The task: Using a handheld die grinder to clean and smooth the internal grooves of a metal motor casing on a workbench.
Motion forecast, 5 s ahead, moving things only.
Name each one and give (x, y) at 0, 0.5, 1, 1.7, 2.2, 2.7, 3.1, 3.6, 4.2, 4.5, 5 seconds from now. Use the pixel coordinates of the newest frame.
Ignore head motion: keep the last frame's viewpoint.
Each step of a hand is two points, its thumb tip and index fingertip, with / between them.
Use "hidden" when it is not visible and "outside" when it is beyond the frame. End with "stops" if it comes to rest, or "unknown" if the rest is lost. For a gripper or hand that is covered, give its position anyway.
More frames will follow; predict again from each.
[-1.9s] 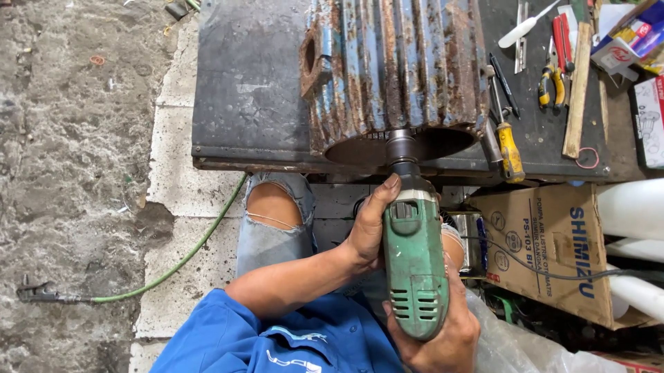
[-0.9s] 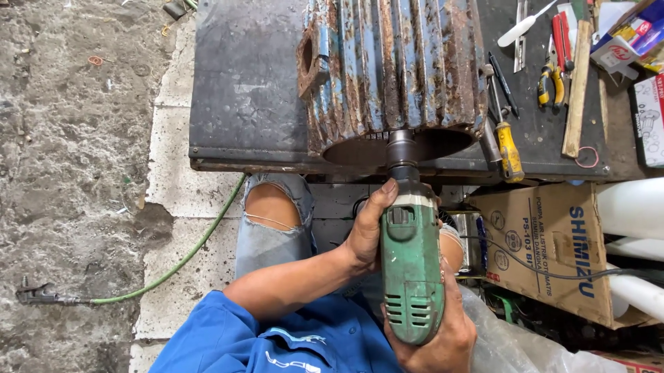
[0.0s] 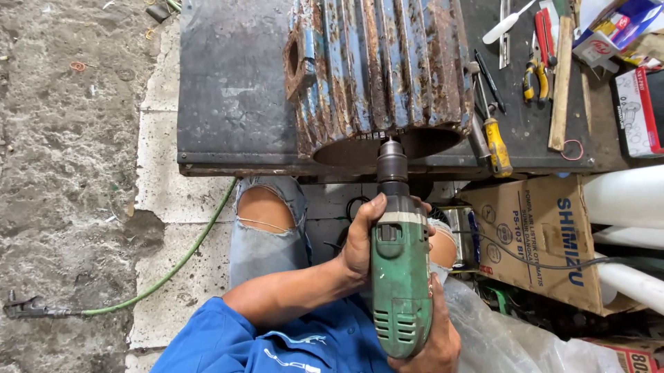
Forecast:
green electric drill with grinding stone: (399, 265) (398, 257) (397, 252) (399, 250) (397, 249) (396, 248) (390, 255) (398, 261) (399, 253) stops
left hand: (382, 200)/(422, 205) (383, 188)/(423, 202) (383, 187)/(422, 199) (384, 186)/(420, 191) (376, 181)/(419, 192) (374, 179)/(421, 192) (369, 188)/(410, 195) (381, 195)/(422, 203) (382, 187)/(424, 200) (382, 188)/(421, 194) (382, 186)/(417, 190)
right hand: (388, 330)/(441, 281) (390, 325)/(441, 274) (389, 325)/(438, 271) (389, 321)/(440, 270) (387, 323)/(439, 270) (390, 314)/(437, 265) (393, 327)/(434, 274) (388, 326)/(441, 279) (393, 331)/(440, 274) (390, 333)/(441, 273) (392, 319)/(440, 268)

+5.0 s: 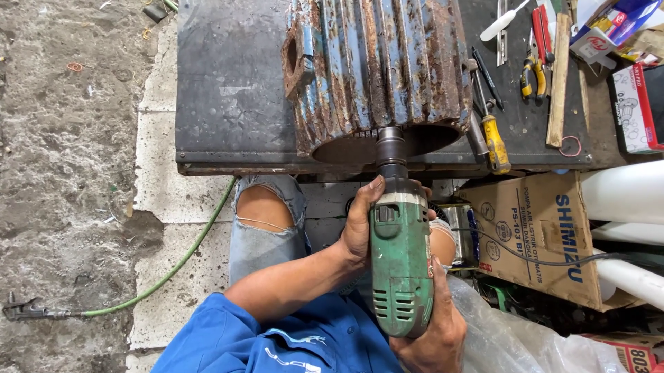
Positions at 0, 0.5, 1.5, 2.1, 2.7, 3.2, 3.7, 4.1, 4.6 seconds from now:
green electric drill with grinding stone: (399, 247) (398, 242) (391, 250) (398, 255) (398, 247) (396, 242) (396, 230) (390, 245) (400, 254)
left hand: (382, 183)/(418, 186) (376, 176)/(417, 181) (369, 185)/(415, 193) (377, 190)/(420, 198) (378, 183)/(416, 187) (371, 176)/(414, 182) (375, 164)/(416, 174) (365, 180)/(407, 185) (377, 190)/(424, 199)
right hand: (393, 315)/(441, 264) (391, 305)/(439, 259) (389, 314)/(434, 267) (390, 319)/(440, 272) (392, 323)/(440, 265) (394, 305)/(438, 257) (386, 298)/(436, 246) (383, 316)/(432, 263) (396, 316)/(441, 271)

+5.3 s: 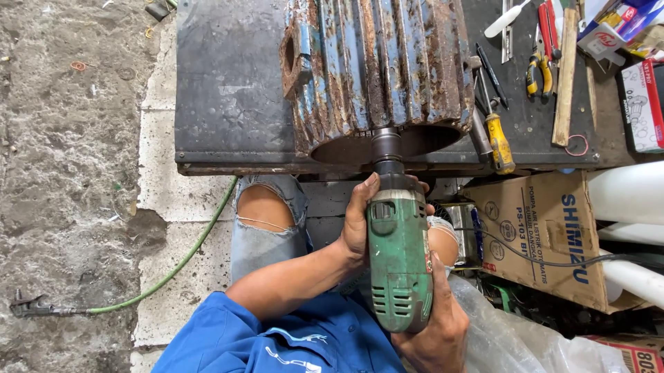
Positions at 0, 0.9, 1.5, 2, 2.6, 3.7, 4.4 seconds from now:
green electric drill with grinding stone: (397, 242) (400, 238) (395, 259) (402, 258) (405, 260) stops
left hand: (373, 178)/(416, 181) (375, 172)/(421, 179) (373, 194)/(422, 202) (380, 193)/(430, 203) (386, 196)/(433, 206) (379, 203)/(424, 206) (386, 206)/(423, 207)
right hand: (392, 307)/(441, 260) (393, 304)/(441, 255) (384, 321)/(437, 276) (391, 320)/(444, 276) (392, 323)/(446, 276) (399, 314)/(443, 278) (390, 327)/(441, 278)

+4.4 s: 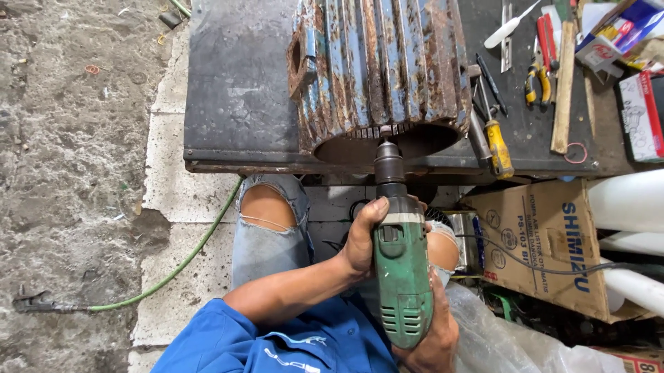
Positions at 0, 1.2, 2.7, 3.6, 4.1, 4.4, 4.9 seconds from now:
green electric drill with grinding stone: (402, 261) (392, 283) (404, 278) (407, 283) (411, 286) stops
left hand: (384, 202)/(420, 205) (394, 273)/(383, 222) (395, 176)/(376, 130) (403, 183)/(376, 128) (428, 176)/(395, 123) (406, 184)/(393, 133) (403, 163)/(383, 125)
right hand: (387, 324)/(439, 276) (392, 313)/(382, 255) (420, 308)/(384, 259) (422, 312)/(391, 259) (426, 316)/(395, 258) (427, 316)/(397, 259) (426, 320)/(394, 264)

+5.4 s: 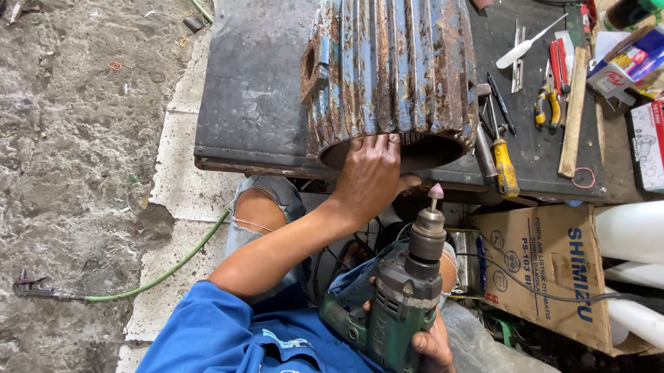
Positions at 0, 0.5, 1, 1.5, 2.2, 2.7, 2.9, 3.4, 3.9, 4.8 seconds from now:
green electric drill with grinding stone: (405, 299) (403, 299) (405, 295) (394, 282) (396, 247) (401, 246) (400, 245) (402, 244) (400, 244) (395, 241)
left hand: (420, 181)/(390, 135) (419, 184)/(390, 145) (409, 184)/(391, 134) (415, 249)/(409, 221) (389, 186)/(373, 175) (394, 182)/(385, 175) (398, 180)/(400, 174) (400, 175)/(413, 179) (392, 175)/(404, 175) (392, 170)/(416, 174)
right hand: (417, 333)/(389, 276) (415, 331)/(396, 273) (415, 329)/(394, 271) (410, 303)/(394, 255) (366, 299)/(429, 266) (372, 295)/(436, 266) (375, 294)/(436, 265) (371, 300)/(440, 265) (368, 300)/(440, 264) (364, 300)/(438, 263)

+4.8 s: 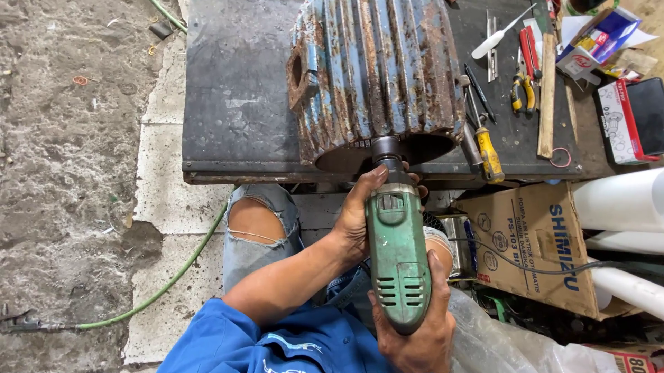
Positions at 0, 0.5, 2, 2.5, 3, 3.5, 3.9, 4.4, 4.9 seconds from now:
green electric drill with grinding stone: (395, 239) (397, 244) (394, 230) (398, 229) (399, 236) (400, 252) (397, 251) (395, 255) (401, 260)
left hand: (386, 171)/(408, 172) (387, 176)/(408, 175) (385, 164)/(410, 159) (391, 163)/(416, 169) (390, 168)/(416, 169) (391, 187)/(415, 181) (387, 183)/(416, 191) (379, 187)/(403, 190) (389, 193)/(417, 199)
right hand: (370, 300)/(437, 256) (370, 301)/(438, 262) (368, 290)/(435, 248) (368, 286)/(439, 247) (373, 294)/(441, 257) (373, 306)/(440, 272) (370, 306)/(437, 268) (372, 311)/(434, 270) (374, 311)/(439, 278)

